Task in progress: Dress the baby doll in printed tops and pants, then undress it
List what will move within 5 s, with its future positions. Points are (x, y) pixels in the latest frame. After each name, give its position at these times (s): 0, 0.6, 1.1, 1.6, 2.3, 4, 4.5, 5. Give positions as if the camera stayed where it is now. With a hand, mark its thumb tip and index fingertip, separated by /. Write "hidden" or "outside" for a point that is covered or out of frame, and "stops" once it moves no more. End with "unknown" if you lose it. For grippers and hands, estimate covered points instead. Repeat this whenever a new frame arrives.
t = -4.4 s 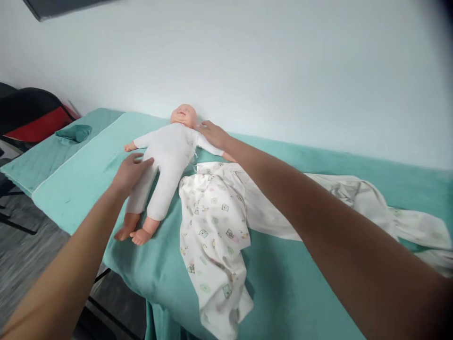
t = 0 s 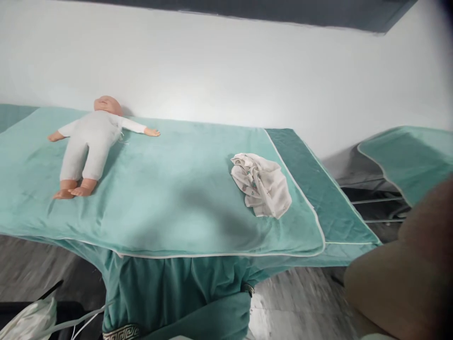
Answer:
white baby top with teal print: (263, 181) (263, 181) (255, 182) (248, 175) (269, 144) (175, 171) (170, 173) (169, 175)
white baby pants with teal print: hidden hidden hidden hidden hidden (213, 150) (220, 169) (266, 194)

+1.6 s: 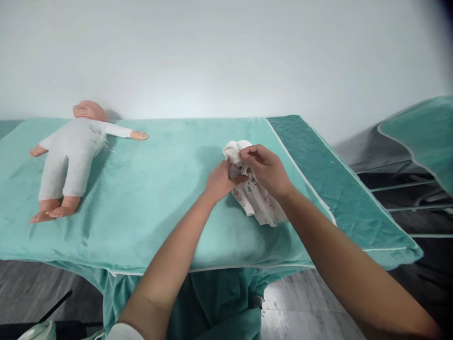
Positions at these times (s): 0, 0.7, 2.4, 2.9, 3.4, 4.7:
white baby top with teal print: (249, 175) (270, 138) (168, 176) (162, 180) (160, 182) (170, 170)
white baby pants with teal print: hidden hidden (206, 151) (215, 173) (270, 198) (277, 199)
left hand: (246, 175)/(238, 157) (240, 172)/(236, 160) (184, 185)/(190, 178) (155, 177)/(145, 172) (153, 184)/(152, 174) (79, 151)/(100, 137)
right hand: (242, 155)/(239, 155) (322, 90)/(332, 94) (198, 158)/(200, 157) (217, 169)/(225, 170) (263, 193)/(274, 184) (211, 131)/(202, 126)

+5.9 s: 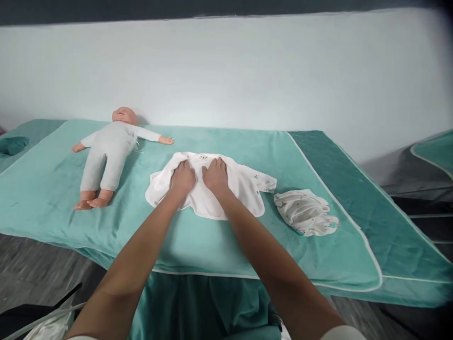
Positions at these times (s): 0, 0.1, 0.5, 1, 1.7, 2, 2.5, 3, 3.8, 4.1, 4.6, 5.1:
white baby top with teal print: (202, 186) (201, 183) (203, 171) (203, 168) (203, 170) (202, 171) (204, 171) (205, 171) (205, 172) (204, 172) stops
left hand: (192, 170)/(188, 161) (189, 166)/(184, 156) (187, 157)/(182, 147) (186, 151)/(183, 143) (190, 156)/(187, 152) (193, 166)/(187, 157) (189, 185)/(187, 193) (188, 183)/(185, 194) (185, 180)/(181, 194) (156, 173)/(156, 169) (155, 162)/(156, 158) (159, 163)/(164, 159)
right hand: (205, 167)/(214, 160) (208, 165)/(218, 155) (210, 157)/(217, 144) (211, 155)/(219, 140) (210, 152)/(218, 142) (207, 160)/(212, 151) (215, 201)/(215, 192) (235, 180)/(237, 187) (257, 164)/(259, 156) (231, 180)/(227, 174) (185, 197)/(181, 189) (179, 192)/(182, 178)

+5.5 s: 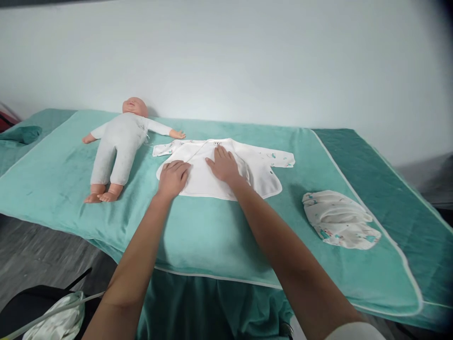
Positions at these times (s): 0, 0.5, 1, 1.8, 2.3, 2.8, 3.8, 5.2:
baby doll with white cloth body: (124, 135) (124, 135) (124, 135) (124, 135) (124, 135) (124, 135) (128, 140) (219, 158)
left hand: (186, 171)/(191, 167) (195, 161)/(198, 153) (207, 151)/(202, 143) (204, 178)/(198, 165) (196, 192)/(196, 177) (170, 198)/(175, 184) (111, 139)/(123, 143) (201, 154)/(206, 154)
right hand: (207, 159)/(216, 149) (223, 155)/(232, 147) (220, 153)/(231, 144) (222, 179)/(230, 165) (216, 189)/(222, 174) (186, 183)/(189, 168) (130, 113)/(136, 116) (180, 149)/(184, 141)

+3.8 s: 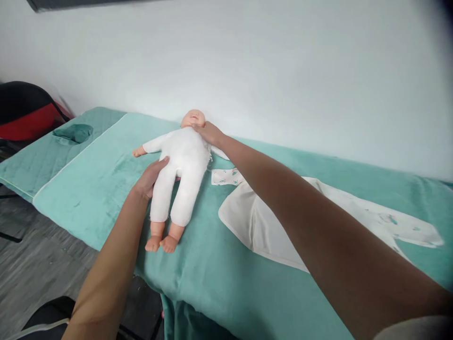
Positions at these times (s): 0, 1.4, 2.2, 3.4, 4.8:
baby doll with white cloth body: (184, 156) (316, 207) (343, 213) (325, 209) (320, 203)
white baby top with teal print: (311, 222) (311, 222) (270, 214) (271, 220) (302, 219)
left hand: (171, 157)/(179, 160) (307, 206)/(301, 201) (244, 177)/(244, 175) (266, 191)/(265, 191) (287, 171)/(290, 175)
right hand: (190, 123)/(192, 125) (248, 178)/(251, 167) (275, 184)/(281, 176) (271, 178)/(269, 174) (364, 200)/(350, 194)

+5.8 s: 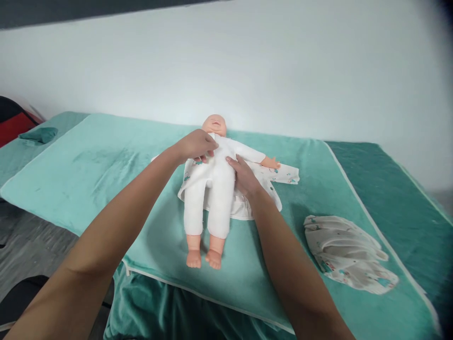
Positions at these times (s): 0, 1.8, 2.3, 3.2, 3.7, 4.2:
baby doll with white cloth body: (212, 166) (198, 162) (197, 164) (203, 169) stops
white baby top with teal print: (230, 179) (233, 173) (237, 176) (211, 164) (203, 166) (206, 168)
left hand: (218, 149)/(211, 153) (226, 149)/(233, 147) (229, 149)/(235, 144) (200, 138)/(206, 138) (171, 194)/(179, 183) (175, 196)/(176, 196)
right hand: (226, 157)/(228, 151) (297, 145)/(285, 155) (275, 145)/(255, 149) (205, 186)/(203, 187) (208, 185)/(217, 191) (230, 203)/(230, 200)

